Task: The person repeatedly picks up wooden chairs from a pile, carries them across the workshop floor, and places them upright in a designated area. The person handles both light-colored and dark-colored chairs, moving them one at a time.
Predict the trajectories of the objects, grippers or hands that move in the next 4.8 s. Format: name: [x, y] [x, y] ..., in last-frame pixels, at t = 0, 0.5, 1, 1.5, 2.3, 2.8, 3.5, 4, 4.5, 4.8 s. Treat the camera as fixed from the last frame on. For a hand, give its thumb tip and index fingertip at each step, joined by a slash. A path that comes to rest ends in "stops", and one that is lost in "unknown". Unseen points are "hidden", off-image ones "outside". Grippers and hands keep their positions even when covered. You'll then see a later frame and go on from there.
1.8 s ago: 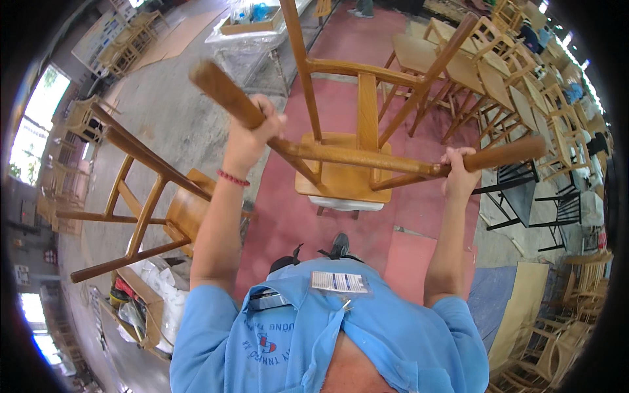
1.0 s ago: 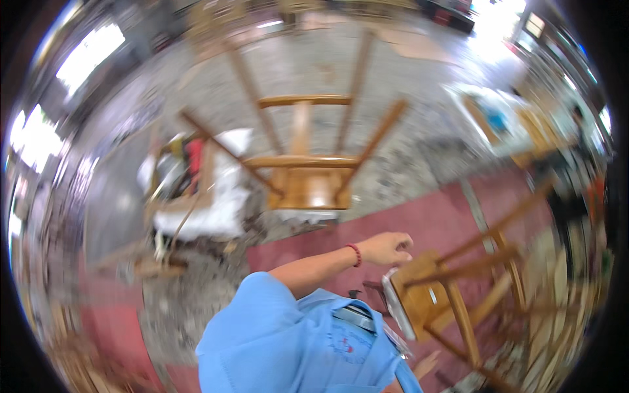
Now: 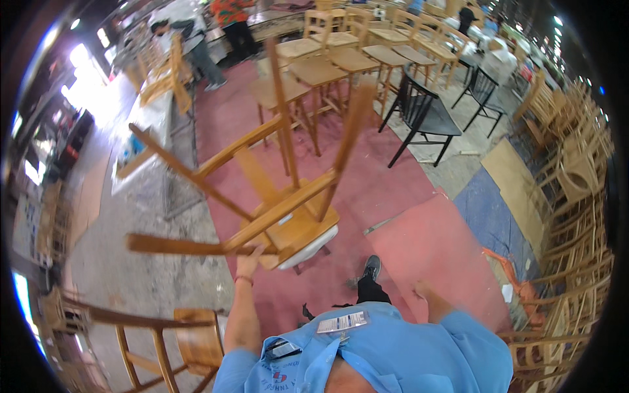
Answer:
brown wooden bar stool: [270, 204] [340, 143] [388, 181] [379, 145] [364, 108] [359, 107] stops
left hand: [261, 246]/[258, 243] [327, 123]/[319, 131] [356, 118]/[359, 129] [370, 102]/[378, 118] [354, 133]/[347, 128] [331, 293]/[333, 298] [369, 371]/[369, 370] [313, 390]/[315, 389] outside outside
right hand: [411, 285]/[411, 286] [397, 217]/[392, 220] [452, 213]/[434, 208] [433, 179]/[419, 179] [395, 136]/[392, 142] [386, 137]/[384, 146] [333, 279]/[335, 278] [297, 290]/[299, 288] [253, 315]/[257, 313] outside/[241, 390]

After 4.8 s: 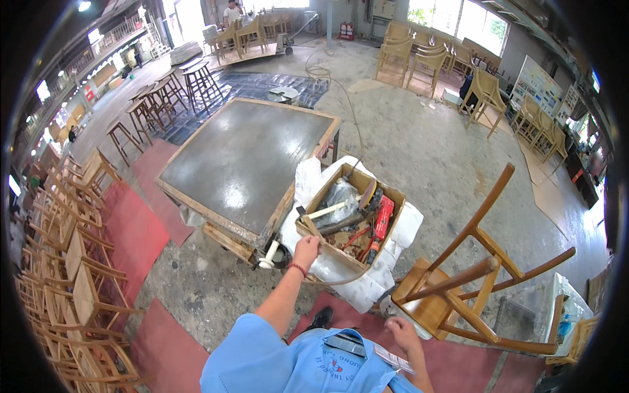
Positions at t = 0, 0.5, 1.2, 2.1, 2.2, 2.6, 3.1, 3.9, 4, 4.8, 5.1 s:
small brush with black bristles: [308, 222] [392, 222] [510, 273] [499, 277] [507, 278] [550, 363] [548, 363] [574, 260] [577, 258] [520, 174] [524, 174]
left hand: [317, 238]/[319, 244] [398, 270]/[400, 264] [479, 282]/[478, 272] [477, 282]/[474, 274] [475, 282]/[473, 274] [473, 277]/[472, 270] [472, 279]/[472, 272] [457, 294]/[456, 281] [456, 294]/[457, 281] [465, 298]/[466, 288] [471, 296]/[469, 286]
right hand: [389, 323]/[387, 323] [394, 258]/[409, 240] [510, 295]/[517, 286] [511, 297]/[518, 284] [513, 306]/[521, 294] [545, 379]/[546, 380] [541, 378]/[541, 380] [575, 265]/[575, 272] [576, 266]/[576, 274] [525, 181]/[525, 183] [529, 182]/[529, 184]

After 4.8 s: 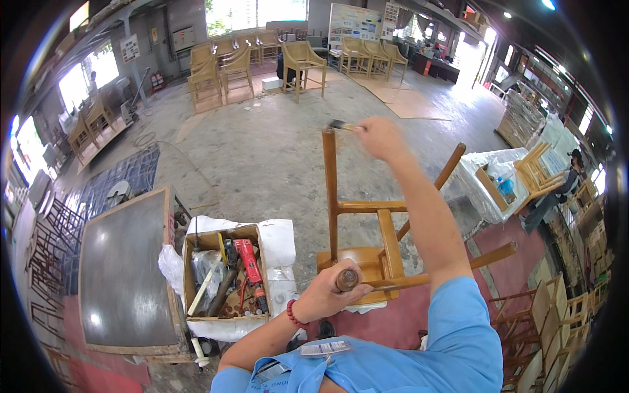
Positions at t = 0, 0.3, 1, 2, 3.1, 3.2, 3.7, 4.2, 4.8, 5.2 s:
small brush with black bristles: [347, 127] [353, 123] [248, 243] hidden hidden hidden hidden hidden hidden hidden
left hand: [365, 291]/[358, 284] [369, 288]/[360, 281] [284, 367]/[278, 357] outside [78, 363]/[81, 365] [78, 363]/[81, 366] [85, 367]/[90, 371] [45, 325]/[48, 329] [53, 334]/[56, 336] [38, 308]/[41, 311]
right hand: [356, 130]/[359, 130] [361, 128]/[364, 128] [246, 293]/[237, 277] [173, 282]/[178, 260] [91, 331]/[93, 331] [81, 323]/[83, 324] [62, 300]/[65, 300] [47, 286]/[53, 289] [42, 285]/[44, 287] [43, 286]/[46, 286]

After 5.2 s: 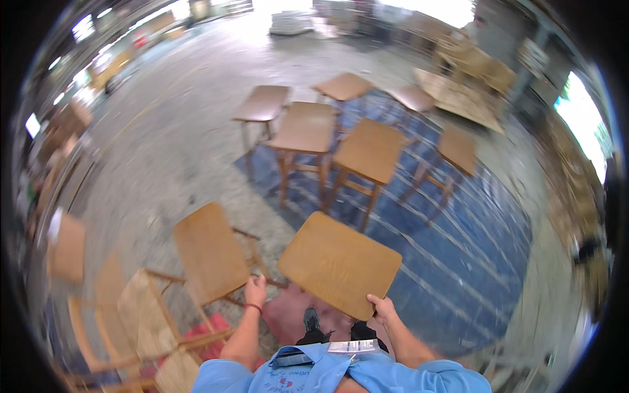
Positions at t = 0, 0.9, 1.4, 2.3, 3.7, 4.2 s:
brown wooden bar stool: [339, 265] outside hidden hidden hidden hidden
left hand: [263, 277]/[258, 279] outside unknown
right hand: [368, 296]/[369, 293] outside unknown

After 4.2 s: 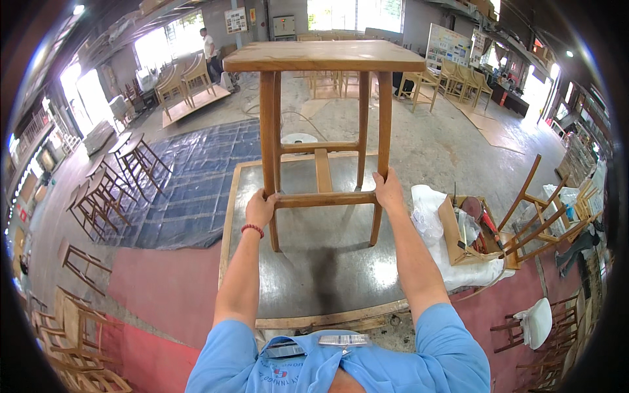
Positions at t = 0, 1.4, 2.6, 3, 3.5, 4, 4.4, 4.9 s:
brown wooden bar stool: [322, 138] [321, 165] [308, 160] [293, 142] [289, 132] [284, 129] [296, 141] [328, 160]
left hand: [276, 195]/[268, 194] [265, 173]/[263, 176] [266, 176]/[259, 182] [267, 159]/[259, 163] [271, 153]/[265, 158] [271, 153]/[265, 158] [260, 173]/[255, 177] [279, 167]/[271, 165]
right hand: [376, 174]/[383, 171] [383, 298]/[380, 301] [361, 209]/[364, 210] [346, 178]/[350, 179] [342, 171]/[345, 172] [338, 167]/[341, 168] [355, 202]/[358, 204] [384, 195]/[387, 183]

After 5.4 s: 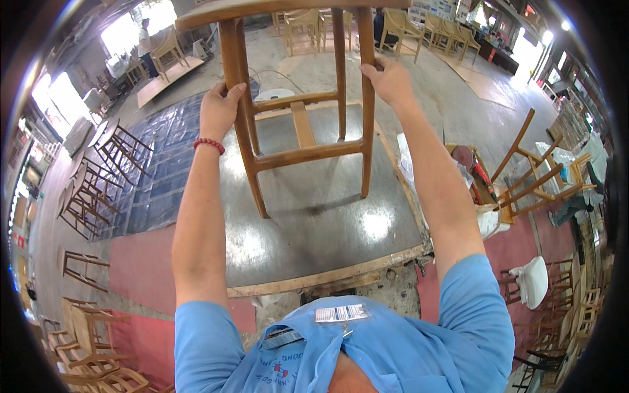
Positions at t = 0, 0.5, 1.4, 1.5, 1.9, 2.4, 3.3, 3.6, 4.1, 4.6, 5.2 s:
brown wooden bar stool: [300, 103] [299, 91] [299, 102] [310, 99] [414, 149] [461, 307] [555, 315] [569, 294] [569, 280] [561, 278] [559, 279]
left hand: [242, 85]/[234, 87] [242, 87]/[236, 88] [208, 63]/[203, 76] [213, 66]/[208, 83] [366, 211]/[344, 190] [300, 204]/[309, 213] unknown
right hand: [364, 67]/[371, 65] [362, 70]/[368, 68] [398, 288]/[405, 283] [395, 281]/[399, 278] [507, 266]/[475, 206] [473, 373]/[458, 349] outside [468, 369]/[461, 369] [518, 342]/[514, 345] [557, 305]/[557, 306] [516, 312]/[507, 319]

